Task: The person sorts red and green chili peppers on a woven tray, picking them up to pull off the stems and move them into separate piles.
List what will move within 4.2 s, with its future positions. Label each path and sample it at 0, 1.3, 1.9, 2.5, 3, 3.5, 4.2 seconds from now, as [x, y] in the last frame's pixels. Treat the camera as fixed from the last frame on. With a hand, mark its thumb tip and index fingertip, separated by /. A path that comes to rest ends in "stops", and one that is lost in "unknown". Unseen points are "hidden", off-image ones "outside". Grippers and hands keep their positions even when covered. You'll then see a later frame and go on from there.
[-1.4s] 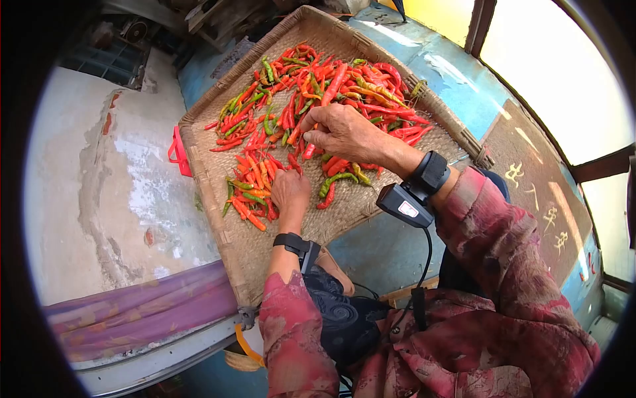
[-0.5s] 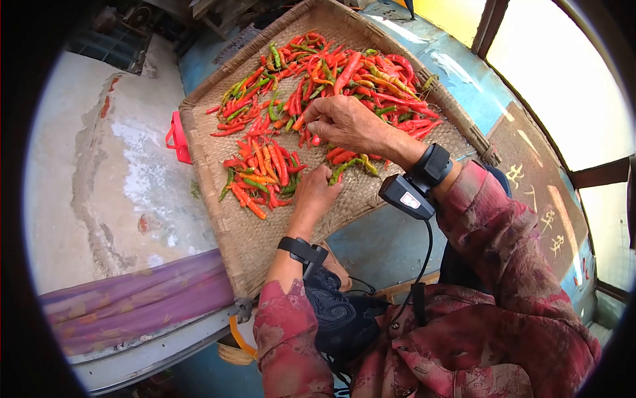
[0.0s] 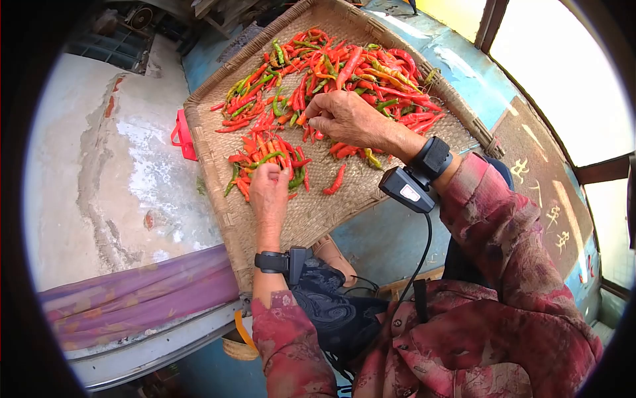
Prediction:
curved green chili: [266, 158] [280, 161] stops
curved red chili: [336, 180] hidden [266, 134] [251, 144] [237, 159] hidden hidden
long red chili: hidden hidden [295, 131] [276, 143] hidden hidden hidden
short orange chili: hidden hidden [311, 156] [303, 120] [318, 113] [313, 124] [274, 145]
plump red chili: hidden hidden hidden hidden [307, 145] [264, 144] hidden
left hand: [286, 170]/[276, 167] [321, 127]/[315, 113] [276, 146]/[279, 141] [259, 153]/[265, 150] [246, 163]/[238, 164] [269, 157]/[272, 158] [296, 155]/[292, 155]
right hand: [315, 119]/[312, 114] [336, 78]/[333, 76] [307, 167]/[308, 151] [307, 130]/[311, 138] [304, 127]/[311, 136] [304, 133]/[308, 139] [300, 134]/[304, 135]

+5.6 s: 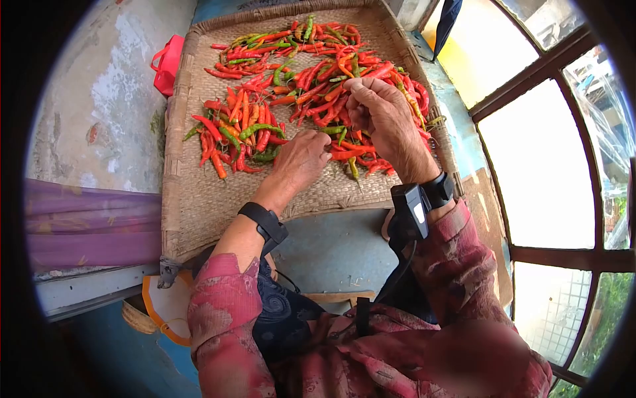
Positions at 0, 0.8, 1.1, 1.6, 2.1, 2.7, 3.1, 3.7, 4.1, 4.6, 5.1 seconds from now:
orange-red chili: [345, 154] [235, 94] [239, 99] [227, 102] [227, 102] hidden hidden hidden hidden hidden hidden
small red chili: hidden hidden hidden hidden [317, 132] [219, 114] [207, 103] hidden hidden hidden hidden
tapered orange chili: hidden hidden hidden hidden hidden hidden [317, 134] [236, 94] [240, 97] stops
olive green chili: hidden hidden hidden hidden hidden hidden hidden hidden hidden [310, 116] [208, 93]
left hand: [326, 156]/[320, 140] [243, 108]/[234, 106] [249, 107]/[229, 87] [289, 129]/[282, 109] [328, 143]/[324, 118] [224, 108]/[210, 102] [305, 142]/[297, 148] [243, 106]/[239, 118] [238, 112]/[231, 107] [313, 126]/[318, 151] [227, 107]/[219, 106]
right hand: [355, 83]/[348, 93] [373, 80]/[375, 74] [361, 92]/[348, 62] [333, 131]/[323, 117] [323, 117]/[325, 114] [329, 150]/[332, 144] [336, 138]/[344, 134] [322, 159]/[326, 156] [323, 154]/[323, 140] [318, 146]/[324, 131] [366, 113]/[368, 87]

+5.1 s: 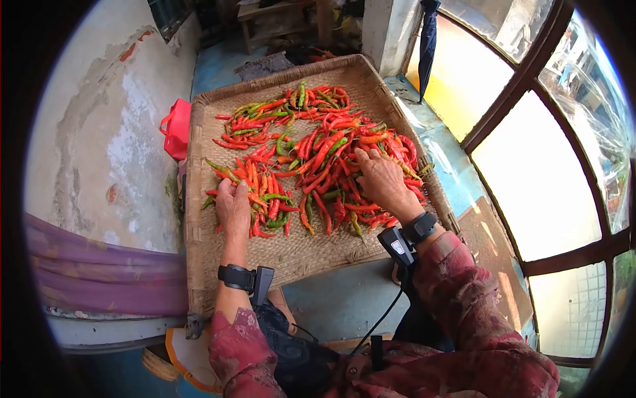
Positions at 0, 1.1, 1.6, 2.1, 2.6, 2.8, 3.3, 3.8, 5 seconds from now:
olive green chili: [223, 170] [231, 189] [231, 189] [231, 189] [231, 189] [231, 189] hidden hidden hidden
bright green chili: hidden [292, 194] [252, 206] stops
slender yellow-green chili: hidden [333, 167] [306, 176] [322, 163] [301, 193] [301, 202] [271, 172] [274, 162] [274, 162]
pointed red chili: hidden hidden hidden hidden hidden hidden [320, 195] [316, 194] [226, 171]
left hand: [240, 180]/[231, 178] [282, 179]/[289, 185] [285, 187]/[293, 193] [240, 178]/[246, 181] [310, 197]/[305, 199] [312, 201]/[302, 197] [253, 171]/[244, 162] [321, 202]/[321, 208] [237, 174]/[227, 168]
right hand: [361, 176]/[360, 152] [330, 181]/[332, 175] [315, 182]/[310, 184] [326, 168]/[324, 181] [305, 208]/[311, 204] [308, 218]/[317, 212] [317, 212]/[326, 209] [318, 185]/[317, 195] [352, 150]/[350, 159]

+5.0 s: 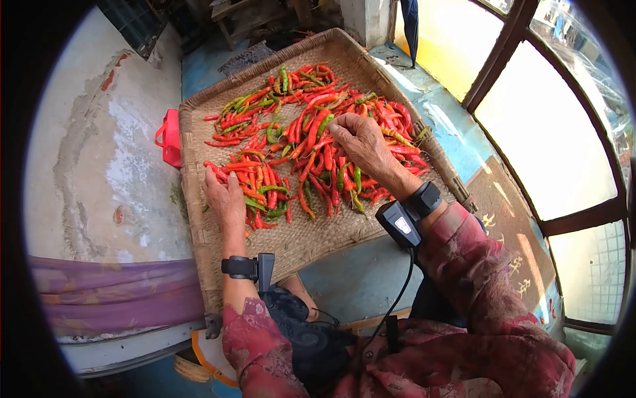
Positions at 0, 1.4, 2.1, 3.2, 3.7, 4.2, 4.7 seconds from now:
small green chili: hidden hidden hidden [315, 153] [314, 156] [282, 149] [250, 162]
left hand: [228, 171]/[217, 167] [255, 166]/[255, 164] [317, 171]/[320, 172] [250, 167]/[244, 166] [236, 164]/[233, 165] [281, 161]/[292, 169] [349, 184]/[334, 169]
right hand: [334, 126]/[334, 135] [334, 122]/[337, 132] [325, 142]/[334, 146] [307, 163]/[321, 173] [307, 169]/[319, 180] [316, 145]/[318, 154] [347, 129]/[346, 128]

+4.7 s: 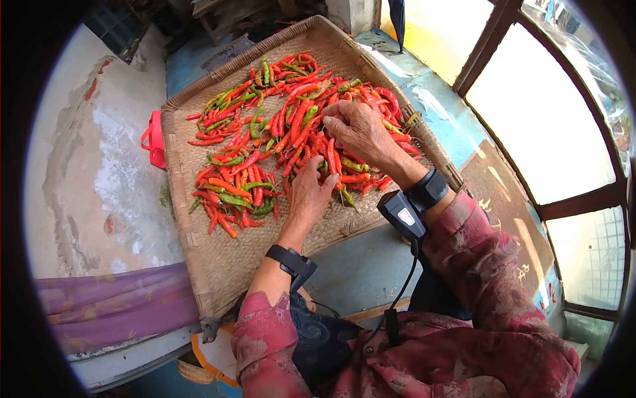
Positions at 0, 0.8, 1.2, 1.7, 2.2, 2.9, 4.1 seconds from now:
bunch of red and green chilies: hidden [237, 156] [224, 155] [222, 162] stops
bent red-orange chili: hidden hidden hidden hidden [284, 144] [298, 163] [303, 168]
left hand: [335, 176]/[319, 162] [237, 162]/[239, 148] [223, 160]/[226, 160] [302, 165]/[288, 146] [287, 155]/[283, 150] [314, 160]/[310, 150] [289, 155]/[294, 158]
right hand: [328, 119]/[328, 118] [315, 135]/[315, 133] [312, 137]/[312, 134] [323, 130]/[323, 127] [317, 136]/[319, 133] [292, 139]/[299, 153] [291, 163]/[304, 163]

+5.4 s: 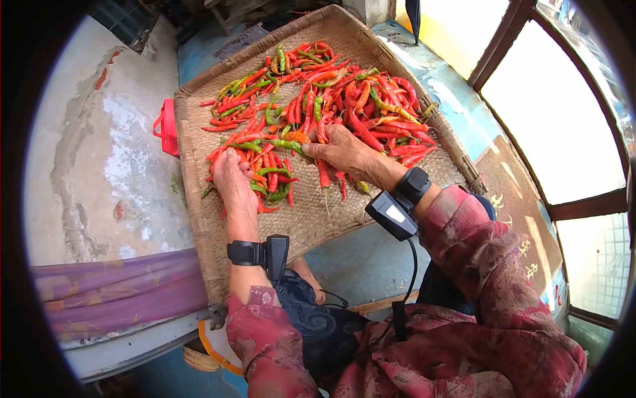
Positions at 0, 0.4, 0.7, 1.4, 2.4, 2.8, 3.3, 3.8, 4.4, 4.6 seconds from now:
wrinkled green chili: [287, 145] [256, 145] [246, 148] [246, 148] hidden hidden hidden hidden hidden hidden
stubby orange chili: [297, 136] [305, 130] [300, 131] [225, 152] hidden hidden hidden hidden hidden hidden
long orange chili: [360, 166] [360, 166] [360, 166] [360, 166] [360, 166] [360, 166] [357, 179] [261, 157] [228, 146] [218, 156]
left hand: [227, 148]/[234, 149] [265, 138]/[274, 144] [238, 147]/[242, 148] [232, 148]/[219, 153] [324, 161]/[317, 149] [244, 148]/[229, 143] [335, 176]/[339, 166] [287, 144]/[292, 144] [239, 148]/[246, 147] [223, 154]/[201, 157]
right hand: [303, 151]/[309, 157] [307, 138]/[313, 147] [305, 141]/[311, 150] [308, 136]/[309, 141] [308, 132]/[296, 159] [340, 91]/[327, 106] [349, 85]/[334, 104] [314, 157]/[316, 149] [308, 143]/[311, 148] [310, 143]/[309, 145]

